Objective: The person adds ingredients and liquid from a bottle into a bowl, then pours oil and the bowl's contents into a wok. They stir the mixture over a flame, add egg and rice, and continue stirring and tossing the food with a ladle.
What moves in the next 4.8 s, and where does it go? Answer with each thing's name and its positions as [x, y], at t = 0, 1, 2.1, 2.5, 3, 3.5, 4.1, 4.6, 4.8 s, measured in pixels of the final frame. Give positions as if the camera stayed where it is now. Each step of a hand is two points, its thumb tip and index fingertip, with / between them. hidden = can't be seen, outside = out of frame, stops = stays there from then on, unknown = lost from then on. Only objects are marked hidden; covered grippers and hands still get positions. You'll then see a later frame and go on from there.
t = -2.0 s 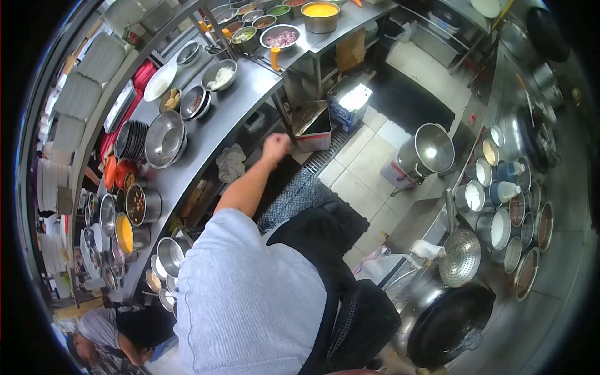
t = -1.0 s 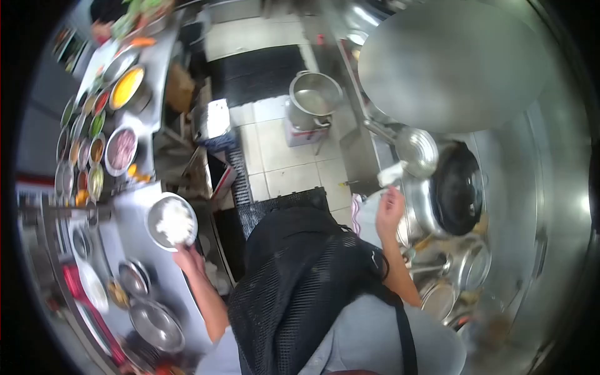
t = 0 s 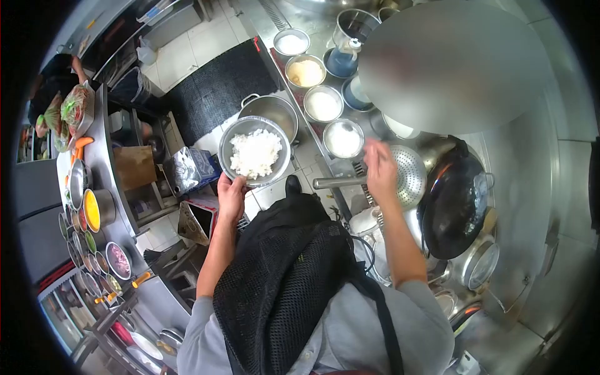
steel bowl of white chopped food: [254, 151] [288, 103] [251, 136] [250, 135] [254, 130] [252, 123] [255, 105] [246, 103] [244, 104]
small metal seasoning spoon: hidden [362, 106] [307, 70] [312, 62] [309, 71] [313, 77] [339, 102] [328, 100] [313, 78]
left hand: [243, 177]/[242, 166] [274, 129]/[276, 118] [243, 168]/[242, 158] [242, 167]/[241, 156] [246, 164]/[245, 153] [244, 157]/[243, 147] [243, 138]/[244, 130] [237, 135]/[238, 125] [236, 138]/[237, 126]
right hand: [370, 150]/[367, 145] [384, 111]/[376, 107] [317, 62]/[315, 67] [323, 59]/[322, 60] [319, 64]/[316, 67] [328, 78]/[324, 79] [348, 88]/[345, 86] [339, 86]/[335, 85] [324, 78]/[321, 78]

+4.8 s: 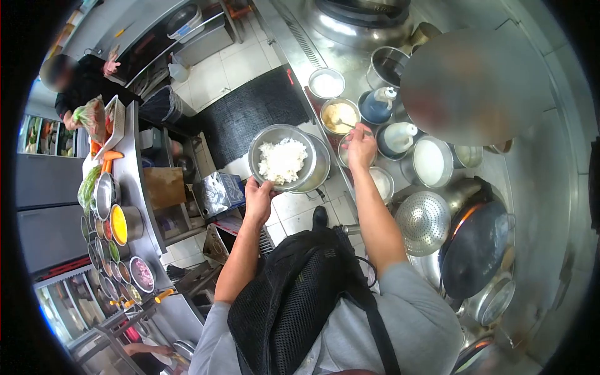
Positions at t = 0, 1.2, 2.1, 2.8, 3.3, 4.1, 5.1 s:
steel bowl of white chopped food: [282, 157] [289, 147] [283, 144] [283, 141] [282, 137] [271, 138] [261, 147]
small metal seasoning spoon: [348, 125] [340, 91] [351, 116] [352, 117] [354, 116] [338, 90] [336, 125]
left hand: [272, 182]/[272, 171] [278, 168]/[280, 159] [273, 166]/[273, 156] [273, 165]/[273, 155] [274, 160]/[274, 150] [264, 162]/[263, 151] [256, 170]/[256, 159]
right hand: [359, 126]/[356, 124] [354, 87]/[349, 90] [362, 99]/[358, 97] [364, 98]/[360, 98] [367, 102]/[363, 100] [349, 89]/[345, 91] [337, 169]/[353, 143]

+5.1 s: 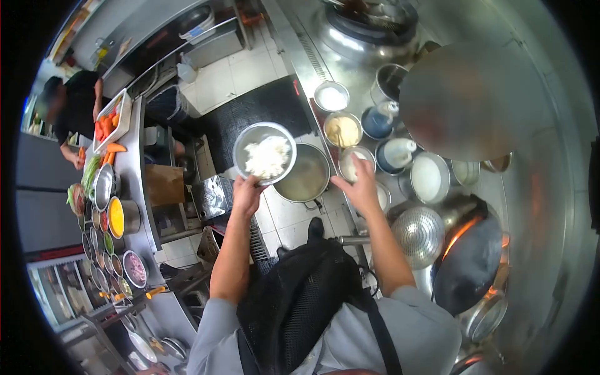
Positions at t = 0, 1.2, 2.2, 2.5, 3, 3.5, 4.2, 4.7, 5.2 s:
steel bowl of white chopped food: [264, 154] [270, 191] [228, 285] [213, 293] [181, 323] [173, 335] hidden hidden hidden
squeeze bottle of dark sauce: [397, 153] [463, 203] [288, 308] [355, 260] [405, 151] [399, 156] stops
long metal ladle: hidden hidden hidden hidden hidden outside [424, 352] [446, 366] [508, 308]
left hand: [258, 175]/[258, 165] [267, 200]/[267, 185] [239, 274]/[238, 261] [225, 288]/[221, 277] [195, 321]/[189, 315] [174, 318]/[174, 316] [308, 291]/[302, 290] [314, 290]/[316, 286] [387, 281]/[385, 265]
right hand: [337, 180]/[354, 155] [440, 222]/[498, 190] [278, 322]/[280, 289] [342, 280]/[371, 246] [390, 148]/[412, 142] [401, 322]/[427, 315] [397, 339]/[405, 340] [419, 356]/[425, 355] [479, 302]/[487, 293]

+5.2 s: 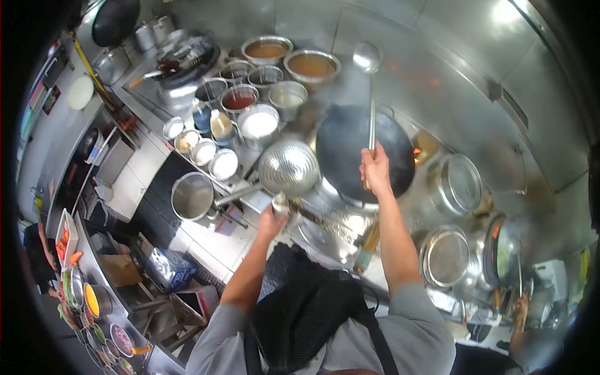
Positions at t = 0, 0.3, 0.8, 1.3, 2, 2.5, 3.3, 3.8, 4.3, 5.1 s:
long metal ladle: [371, 112] [335, 74] [321, 69] [326, 72] [379, 174] [404, 196] [377, 199] [372, 224] [362, 174] [283, 69]
folded white cloth: [280, 203] [280, 212] [248, 209] [245, 197] [345, 203] [347, 202] [310, 221] [351, 206] [256, 238] [200, 241]
left hand: [286, 217]/[274, 206] [287, 213]/[279, 207] [255, 209]/[259, 203] [251, 196]/[259, 194] [348, 192]/[351, 197] [352, 193]/[354, 198] [309, 206]/[326, 219] [354, 197]/[358, 203] [259, 229]/[270, 231] [199, 234]/[207, 233]
right hand: [364, 151]/[370, 140] [332, 95]/[333, 95] [328, 75]/[330, 78] [347, 83]/[345, 87] [389, 200]/[388, 202] [399, 240]/[408, 223] [375, 232]/[387, 218] [377, 251]/[378, 238] [367, 224]/[376, 206] [280, 81]/[285, 81]

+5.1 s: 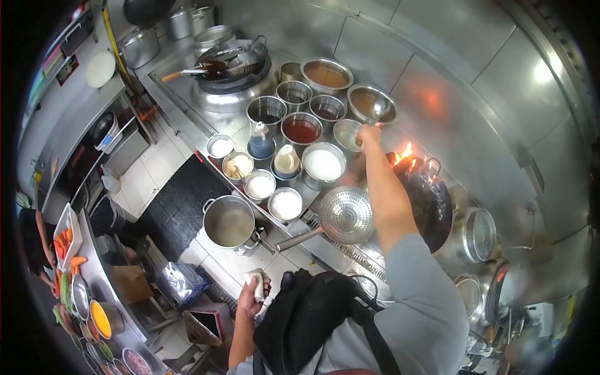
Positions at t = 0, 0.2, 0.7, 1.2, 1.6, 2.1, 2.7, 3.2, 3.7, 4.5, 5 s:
long metal ladle: [377, 122] [368, 118] [406, 134] [455, 227] [441, 242] [437, 267] [435, 264] [436, 251] [440, 245] [454, 264] [454, 263]
folded white cloth: [256, 285] [257, 281] [270, 277] [328, 293] [343, 304] [338, 296] [311, 292] [350, 281] [401, 253] stops
left hand: [255, 277]/[263, 275] [257, 273]/[264, 272] [272, 268]/[279, 267] [331, 286]/[336, 285] [346, 295]/[353, 296] [342, 286]/[348, 287] [314, 282]/[322, 284] [353, 270]/[359, 273] [401, 244]/[403, 249] [408, 250]/[407, 250] [408, 251]/[407, 249]
right hand: [361, 128]/[363, 126] [365, 117]/[367, 118] [411, 138]/[411, 141] [463, 235]/[461, 240] [435, 275]/[439, 261] [429, 302]/[433, 288] [424, 293]/[430, 283] [432, 269]/[431, 266] [442, 267]/[439, 262] [458, 277]/[455, 274] [458, 278]/[455, 278]

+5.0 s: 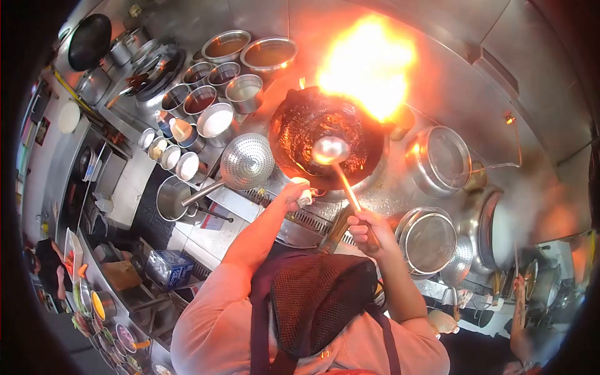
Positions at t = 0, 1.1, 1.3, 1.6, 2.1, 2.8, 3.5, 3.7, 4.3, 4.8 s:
long metal ladle: [347, 187] [366, 201] [358, 174] [348, 103] [272, 30] [223, 0] outside outside outside outside
folded white cloth: [303, 192] [301, 192] [288, 190] [272, 175] [244, 115] [235, 60] [231, 58] [232, 54] stops
large black wok: [327, 139] [325, 138] [321, 138] [311, 128] [268, 71] [229, 35] [232, 21] [238, 15] [243, 12] [239, 10]
left hand: [310, 185]/[311, 183] [310, 189]/[312, 187] [296, 185]/[297, 182] [278, 170]/[278, 167] [248, 107]/[249, 102] [235, 55]/[228, 58] [239, 58]/[225, 56] [240, 55]/[227, 52] [240, 56]/[225, 48] [236, 54]/[222, 46]
right hand: [360, 209]/[357, 209] [369, 258]/[379, 236] [353, 231]/[369, 212] [349, 148]/[356, 121] [290, 51]/[290, 37] [231, 9]/[234, 12] [241, 6]/[246, 6] [249, 4]/outside [256, 4]/outside [254, 2]/outside

